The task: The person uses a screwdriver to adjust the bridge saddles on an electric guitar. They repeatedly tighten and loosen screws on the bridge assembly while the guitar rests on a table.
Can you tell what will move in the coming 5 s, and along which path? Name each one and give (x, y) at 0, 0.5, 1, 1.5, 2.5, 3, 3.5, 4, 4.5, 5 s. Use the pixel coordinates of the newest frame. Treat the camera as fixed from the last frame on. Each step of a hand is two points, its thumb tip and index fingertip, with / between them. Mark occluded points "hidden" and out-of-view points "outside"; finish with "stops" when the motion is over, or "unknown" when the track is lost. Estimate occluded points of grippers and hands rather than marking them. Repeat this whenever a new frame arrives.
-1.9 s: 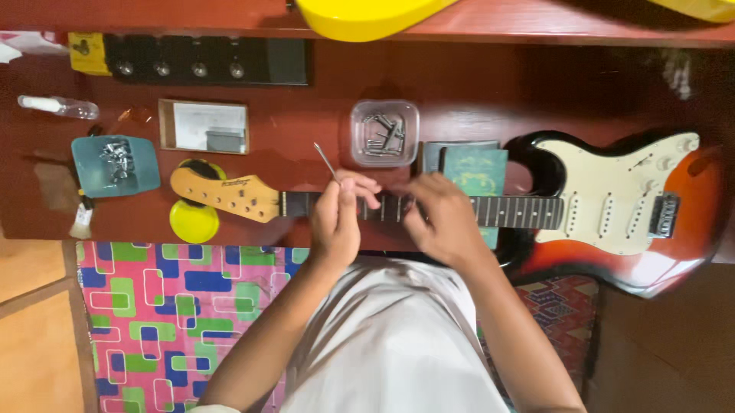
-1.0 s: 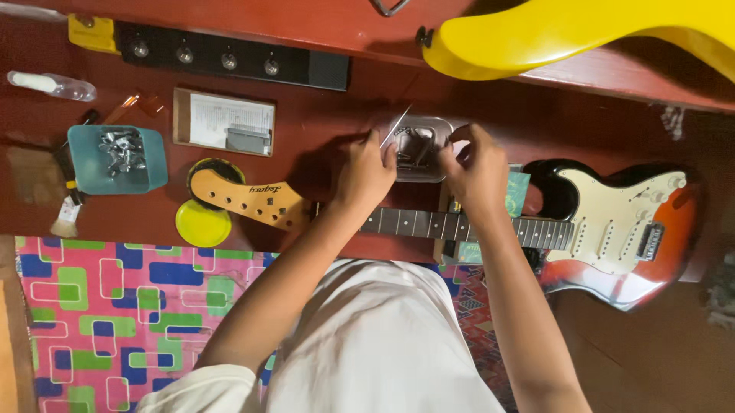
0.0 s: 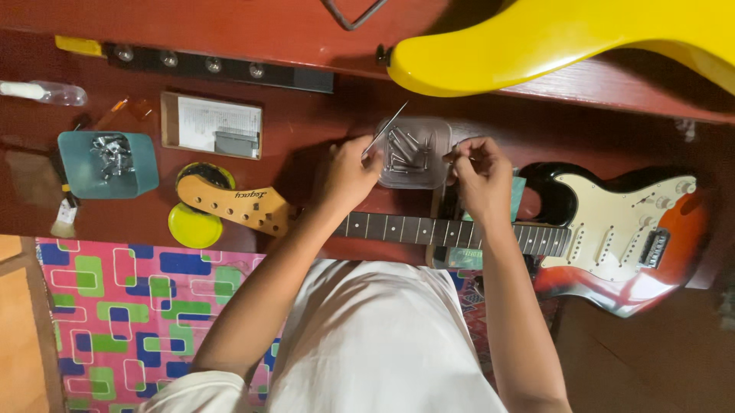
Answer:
red-handled screwdriver: (376, 140) (385, 170) (383, 196) (380, 156) (438, 184) (636, 269) (631, 264) (630, 266) (637, 270) (732, 306)
clear plastic container of screws: (412, 153) (418, 191) (423, 209) (410, 171) (405, 155) stops
small metal screw: (449, 155) (478, 182) (475, 201) (492, 221) (673, 302) (683, 279) (683, 277) (684, 278) (680, 278) (709, 290)
left hand: (379, 154)/(374, 163) (380, 193)/(384, 177) (381, 213)/(389, 195) (376, 175)/(376, 159) (450, 204)/(442, 193) (635, 282)/(625, 279) (636, 276)/(621, 269) (636, 277)/(622, 270) (640, 280)/(630, 274) (720, 318)/(716, 309)
right hand: (460, 158)/(458, 152) (481, 189)/(487, 180) (479, 205)/(482, 193) (493, 227)/(499, 216) (664, 300)/(674, 293) (668, 274)/(676, 272) (667, 270)/(670, 269) (669, 273)/(673, 270) (662, 273)/(668, 270) outside

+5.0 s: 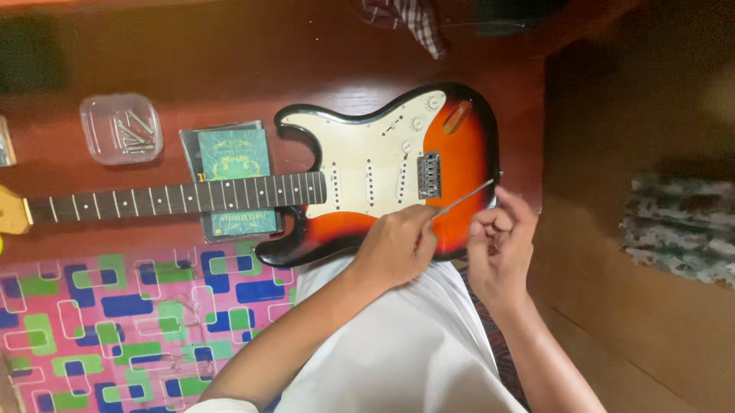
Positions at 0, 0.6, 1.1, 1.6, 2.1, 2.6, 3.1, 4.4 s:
red-handled screwdriver: (448, 208) (510, 243) (495, 206) (482, 197) (475, 203) (469, 200) (464, 199) (476, 194)
left hand: (430, 222)/(442, 216) (462, 238)/(473, 203) (427, 202)/(427, 189) (429, 194)/(425, 192) (426, 195)/(424, 192) (426, 197)/(424, 194) (427, 206)/(433, 161) (480, 202)/(495, 196)
right hand: (479, 224)/(504, 190) (503, 239)/(491, 222) (485, 196)/(476, 197) (482, 190)/(473, 194) (470, 194)/(463, 198) (450, 192)/(451, 195) (450, 197)/(449, 195) (461, 203)/(459, 194)

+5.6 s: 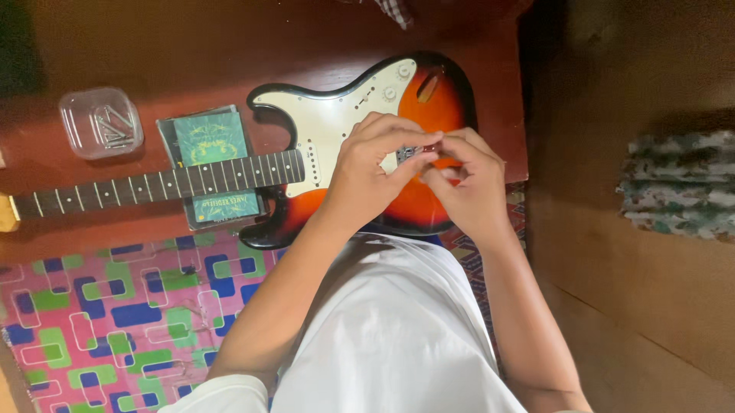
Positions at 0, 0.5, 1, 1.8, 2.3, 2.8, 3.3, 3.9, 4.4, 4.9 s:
left hand: (432, 156)/(438, 140) (433, 158)/(442, 126) (436, 157)/(444, 142) (444, 169)/(447, 135) (430, 153)/(439, 136) (431, 157)/(437, 138) (420, 148)/(428, 126) (425, 154)/(426, 124) (427, 176)/(426, 152) (417, 162)/(425, 147)
right hand: (427, 166)/(426, 146) (427, 159)/(432, 152) (427, 155)/(436, 158) (425, 171)/(427, 164) (428, 159)/(426, 151) (426, 160)/(428, 152) (428, 160)/(423, 144) (430, 160)/(449, 108) (431, 157)/(442, 155) (455, 169)/(451, 161)

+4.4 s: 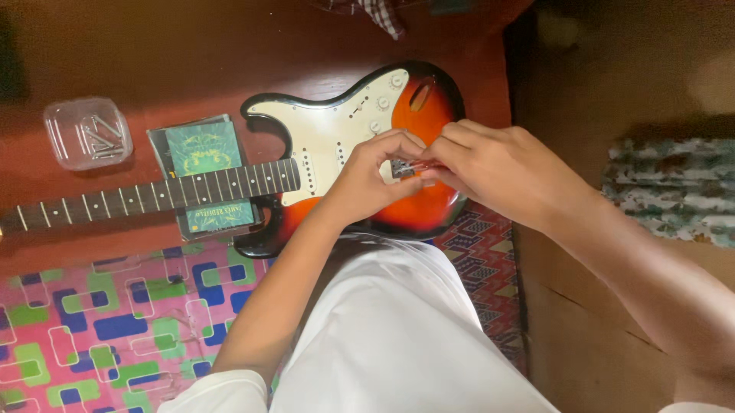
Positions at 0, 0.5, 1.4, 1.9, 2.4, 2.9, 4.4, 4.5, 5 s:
red-handled screwdriver: (423, 165) (422, 161) (425, 167) (419, 162) (410, 165) (417, 155) (416, 166) (412, 168) (407, 161)
left hand: (428, 184)/(427, 162) (417, 171)/(425, 156) (421, 176)/(432, 161) (419, 170)/(429, 157) (408, 174)/(417, 163) (416, 168)/(414, 159) (410, 173)/(424, 162) (412, 176)/(428, 163) (410, 168)/(424, 159)
right hand: (432, 167)/(443, 164) (454, 177)/(450, 169) (441, 175)/(448, 160) (436, 163)/(446, 157) (433, 169)/(437, 162) (422, 161)/(438, 150) (438, 168)/(442, 155) (436, 172)/(442, 160) (426, 173)/(433, 155)

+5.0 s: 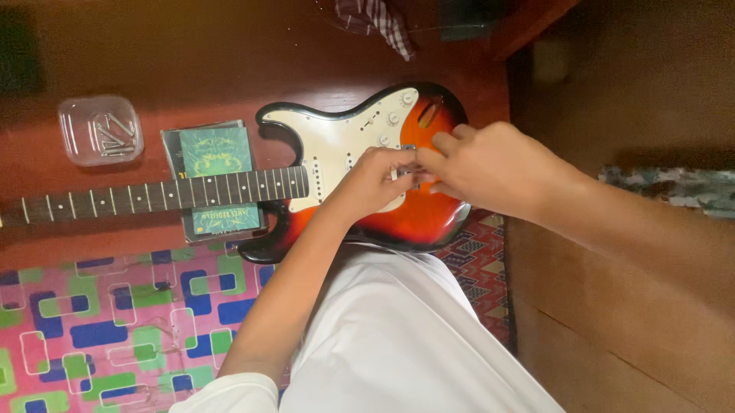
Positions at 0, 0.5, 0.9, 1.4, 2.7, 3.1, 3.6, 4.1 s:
red-handled screwdriver: (419, 171) (431, 164) (427, 164) (426, 161) (419, 170) (422, 168) (421, 173) (433, 165)
right hand: (438, 183)/(445, 166) (454, 157)/(459, 163) (457, 175)/(457, 163) (427, 165)/(455, 161) (442, 179)/(449, 162) (436, 171)/(446, 163) (433, 179)/(444, 170) (422, 171)/(464, 185)

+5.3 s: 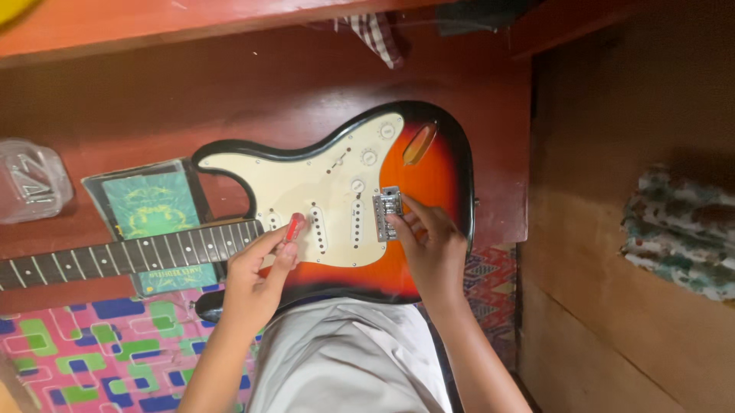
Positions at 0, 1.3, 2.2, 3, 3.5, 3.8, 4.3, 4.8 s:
red-handled screwdriver: (291, 232) (75, 263) outside outside (270, 265) (371, 260) stops
small metal screw: hidden hidden hidden outside (308, 270) (381, 214) (373, 205) (372, 205)
left hand: (294, 243)/(303, 224) (72, 276)/(90, 256) outside outside (287, 278)/(289, 272) (356, 261)/(380, 240) stops
right hand: (391, 219)/(404, 199) (182, 259)/(178, 247) (67, 166)/(80, 166) outside (307, 279)/(315, 269) (388, 217)/(388, 212) (379, 208)/(378, 202) (377, 212)/(376, 207)

